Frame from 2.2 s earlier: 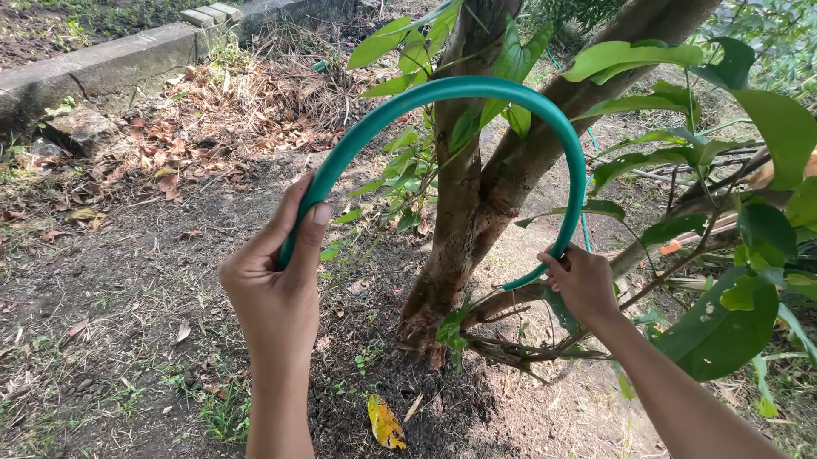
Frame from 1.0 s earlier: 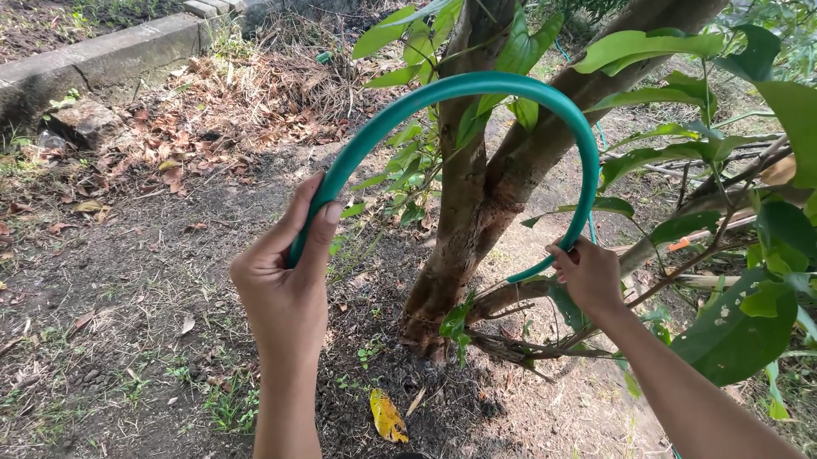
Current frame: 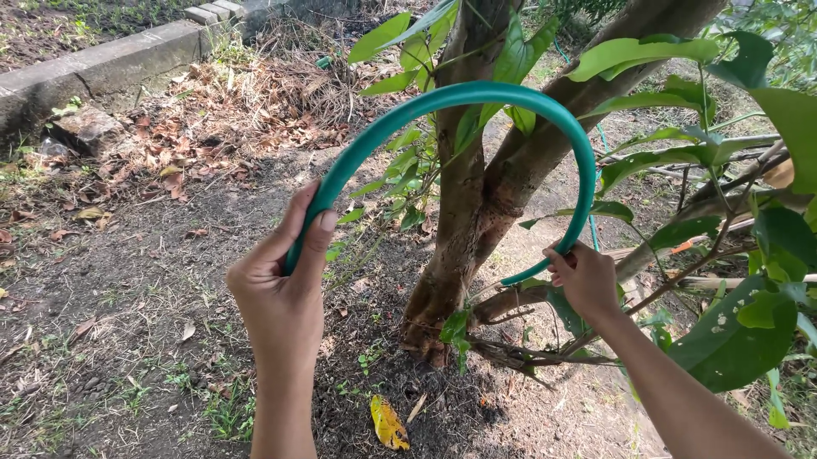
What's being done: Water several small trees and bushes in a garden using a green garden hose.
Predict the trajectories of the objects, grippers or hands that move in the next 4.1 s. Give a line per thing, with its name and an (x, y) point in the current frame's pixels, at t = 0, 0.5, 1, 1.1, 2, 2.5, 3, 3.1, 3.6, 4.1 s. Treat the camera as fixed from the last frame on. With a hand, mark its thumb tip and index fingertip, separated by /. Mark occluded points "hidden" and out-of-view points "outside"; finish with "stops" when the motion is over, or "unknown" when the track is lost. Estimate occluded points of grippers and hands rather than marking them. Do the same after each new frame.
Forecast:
left hand: (328, 223)/(318, 200) (329, 223)/(321, 201) (327, 223)/(316, 198) (328, 225)/(320, 200) (321, 222)/(310, 197) (325, 221)/(315, 196) (321, 224)/(311, 202) (322, 227)/(315, 203) (312, 229)/(301, 202) (312, 229)/(302, 204)
right hand: (551, 253)/(549, 250) (548, 253)/(549, 252) (549, 255)/(549, 254) (550, 254)/(550, 253) (544, 250)/(545, 249) (546, 253)/(546, 253) (546, 243)/(548, 243) (546, 245)/(546, 243) (536, 247)/(537, 248) (537, 242)/(538, 243)

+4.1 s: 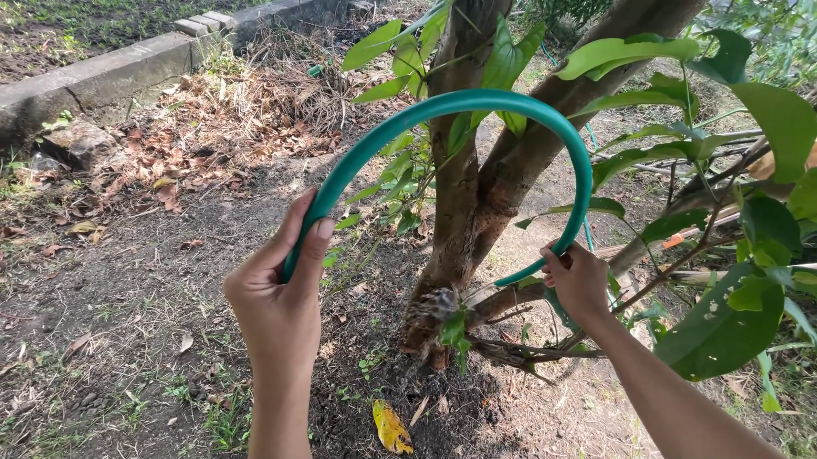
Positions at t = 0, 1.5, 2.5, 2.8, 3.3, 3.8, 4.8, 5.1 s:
green garden hose: (472, 99) (481, 97) (499, 108) (502, 105) (498, 108) (492, 104) (490, 92) (492, 92)
left hand: (323, 232)/(314, 208) (323, 234)/(314, 211) (340, 238)/(333, 215) (339, 236)/(334, 215) (343, 239)/(333, 216) (333, 246)/(324, 222) stops
right hand: (545, 252)/(545, 252) (556, 242)/(559, 241) (579, 242)/(579, 240) (589, 233)/(589, 228) (584, 229)/(583, 226) (571, 222)/(569, 221) (559, 199)/(557, 198) (556, 209)/(553, 209)

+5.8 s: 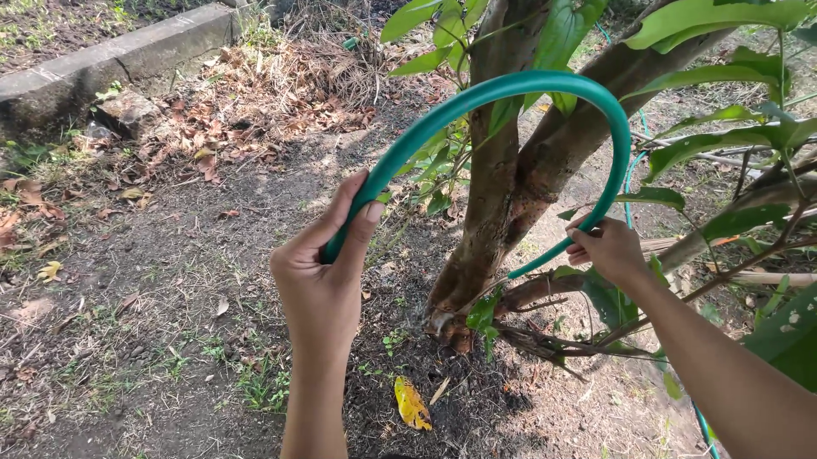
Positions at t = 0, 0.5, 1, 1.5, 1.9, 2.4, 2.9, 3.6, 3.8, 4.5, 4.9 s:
green garden hose: (523, 82) (517, 84) (524, 77) (523, 78) (526, 81) (520, 86) (498, 66) (248, 128) (132, 173) hidden hidden
left hand: (376, 212)/(362, 183) (377, 210)/(366, 185) (378, 209)/(367, 184) (377, 206)/(369, 183) (378, 207)/(368, 184) (376, 211)/(363, 185) (350, 216)/(332, 187) outside outside unknown
right hand: (572, 230)/(570, 230) (564, 240)/(561, 242) (582, 229)/(581, 230) (580, 224)/(580, 223) (584, 223)/(583, 221) (584, 223)/(583, 221) (568, 205)/(570, 205) (427, 207)/(424, 202) (362, 212)/(358, 208) outside outside

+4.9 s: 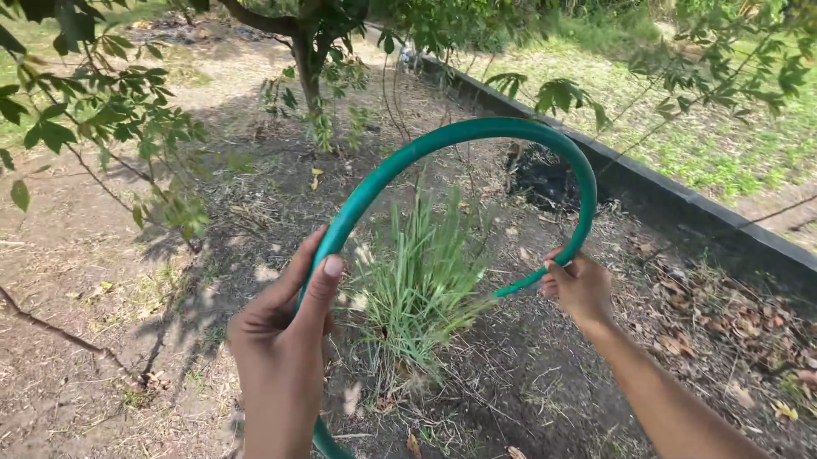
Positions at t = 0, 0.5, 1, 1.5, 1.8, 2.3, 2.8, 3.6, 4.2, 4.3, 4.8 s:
green garden hose: (475, 128) (442, 102) (448, 68) (428, 51) (425, 28) (416, 34) (400, 58) (394, 53) (393, 53) (392, 51) (386, 54)
left hand: (333, 268)/(319, 238) (334, 228)/(318, 206) (361, 160)/(347, 137) (372, 118)/(359, 102) (378, 96)/(363, 83) (372, 99)/(361, 88) (348, 120)/(336, 106) (339, 111)/(328, 100) (339, 111)/(329, 99) (337, 110)/(326, 99) (330, 117)/(319, 106)
right hand: (549, 262)/(548, 259) (521, 230)/(518, 227) (504, 222)/(503, 220) (494, 204)/(491, 203) (489, 183)/(487, 184) (482, 175)/(481, 177) (481, 181)/(480, 181) (483, 179)/(480, 179) (482, 177)/(478, 177) stops

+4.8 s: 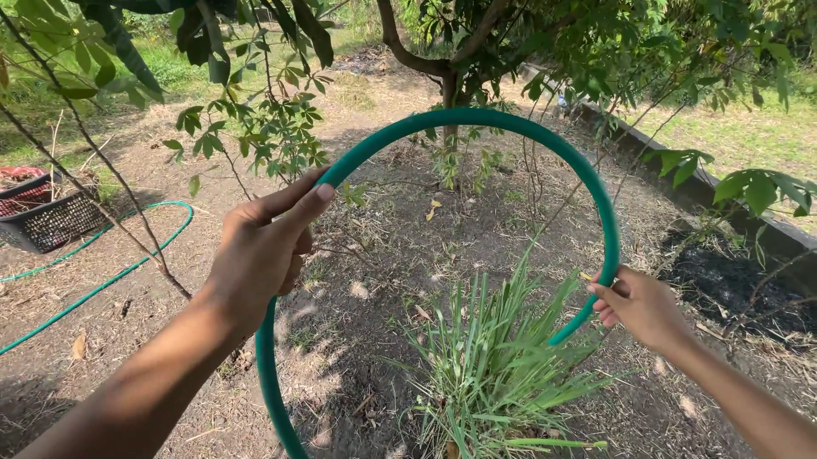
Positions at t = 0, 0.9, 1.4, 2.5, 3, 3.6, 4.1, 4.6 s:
green garden hose: (467, 116) (461, 111) (460, 113) (459, 112) (456, 110) (452, 117) (448, 133) (441, 149)
left hand: (322, 195)/(334, 176) (315, 187)/(322, 172) (314, 193)/(319, 174) (317, 191)/(325, 173) (315, 189)/(323, 174) (308, 198)/(313, 180) (296, 213)/(309, 198) (284, 225)/(298, 222)
right hand: (597, 289)/(592, 286) (590, 282)/(587, 280) (591, 282)/(586, 280) (588, 279)/(584, 276) (585, 275)/(581, 274) (585, 279)/(580, 277) (583, 286)/(580, 281) (579, 291)/(576, 290)

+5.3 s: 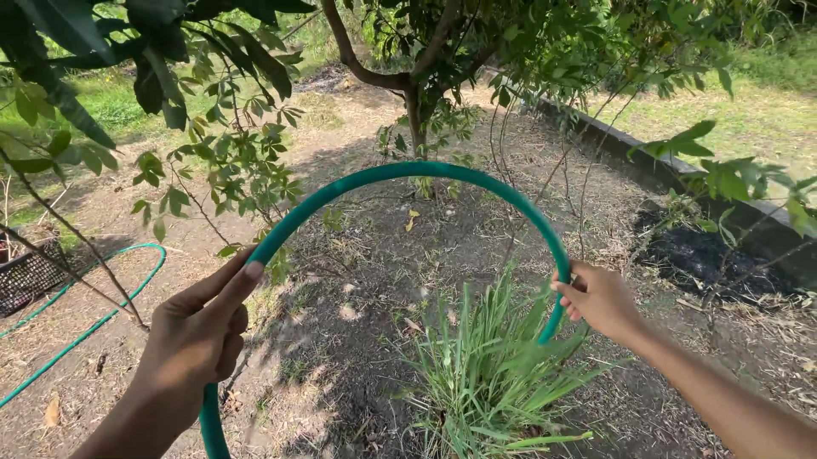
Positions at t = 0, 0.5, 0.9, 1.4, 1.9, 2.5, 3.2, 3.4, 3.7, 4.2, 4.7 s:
green garden hose: (414, 168) (415, 167) (414, 167) (414, 166) (414, 165) (407, 155) (372, 139) (365, 141) (349, 137) (260, 114) (138, 92)
left hand: (251, 270)/(261, 263) (250, 268)/(264, 261) (249, 264)/(265, 262) (250, 267)/(265, 257) (250, 268)/(267, 255) (248, 251)/(260, 244) (210, 240)/(222, 228) (207, 243)/(218, 233) (186, 244)/(200, 228) (90, 224)/(111, 208) outside
right hand: (556, 287)/(552, 282) (559, 286)/(553, 284) (557, 288)/(552, 285) (558, 288)/(551, 286) (555, 285)/(553, 283) (550, 273)/(546, 271) (520, 257)/(517, 257) (516, 254)/(514, 254) (501, 253)/(502, 253) (425, 241)/(424, 242) (317, 216)/(320, 214)

